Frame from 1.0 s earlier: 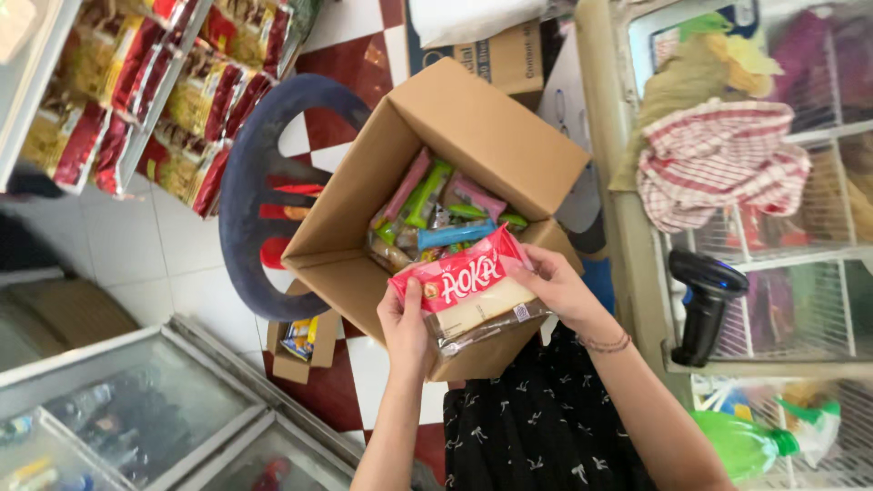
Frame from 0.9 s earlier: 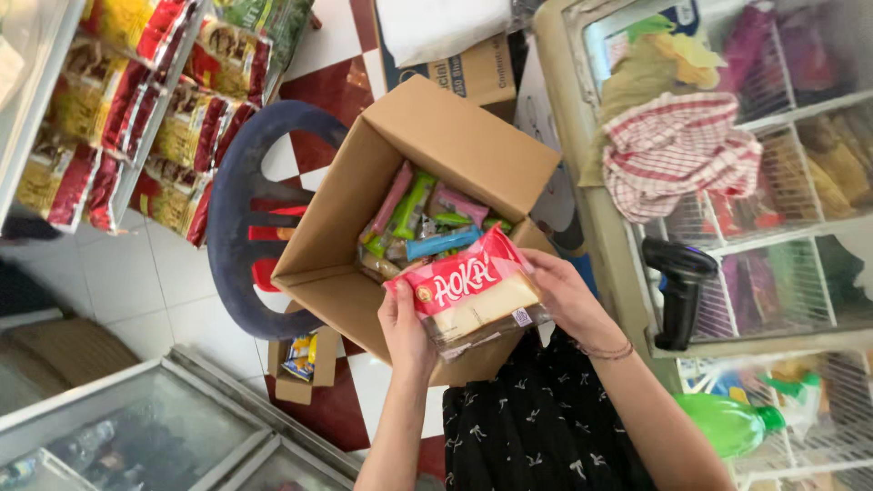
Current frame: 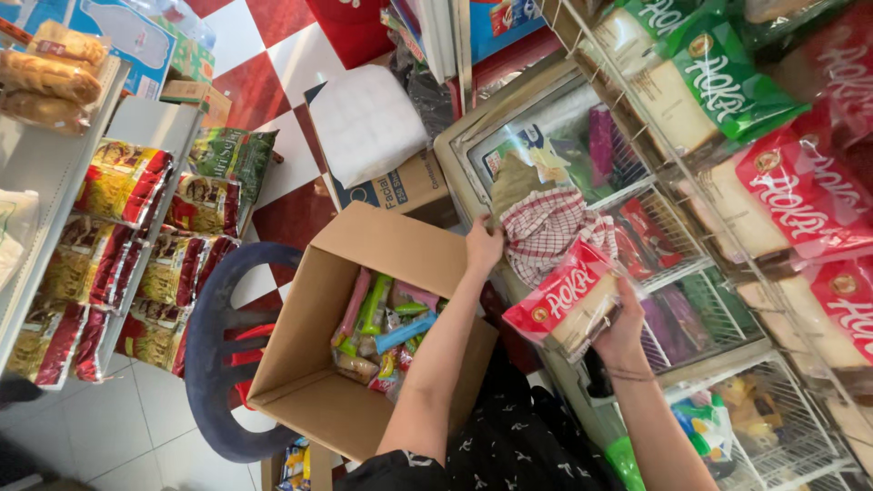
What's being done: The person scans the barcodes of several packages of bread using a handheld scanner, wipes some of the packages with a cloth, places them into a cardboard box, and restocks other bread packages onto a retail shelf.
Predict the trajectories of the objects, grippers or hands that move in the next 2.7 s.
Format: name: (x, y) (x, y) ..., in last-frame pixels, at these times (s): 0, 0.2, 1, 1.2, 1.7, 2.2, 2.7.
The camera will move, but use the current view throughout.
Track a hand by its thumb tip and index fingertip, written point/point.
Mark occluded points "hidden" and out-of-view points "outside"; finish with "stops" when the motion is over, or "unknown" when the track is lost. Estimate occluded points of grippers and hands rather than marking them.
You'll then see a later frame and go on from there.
red AOKA bread package: (569, 301) (543, 262) (555, 301) (559, 314) (586, 371) (626, 452) outside
olive green cloth: (516, 184) (516, 201) (578, 267) (560, 293) (618, 418) (472, 484) outside
left hand: (499, 225)/(489, 214) (518, 233)/(507, 229) (574, 319)/(580, 280) (542, 328)/(545, 296) (610, 486)/(604, 430) outside/(475, 465) outside
right hand: (623, 276)/(598, 263) (595, 239)/(565, 231) (587, 281)/(569, 259) (618, 315)/(578, 290) (622, 415)/(588, 369) outside/(712, 404) outside/(625, 435)

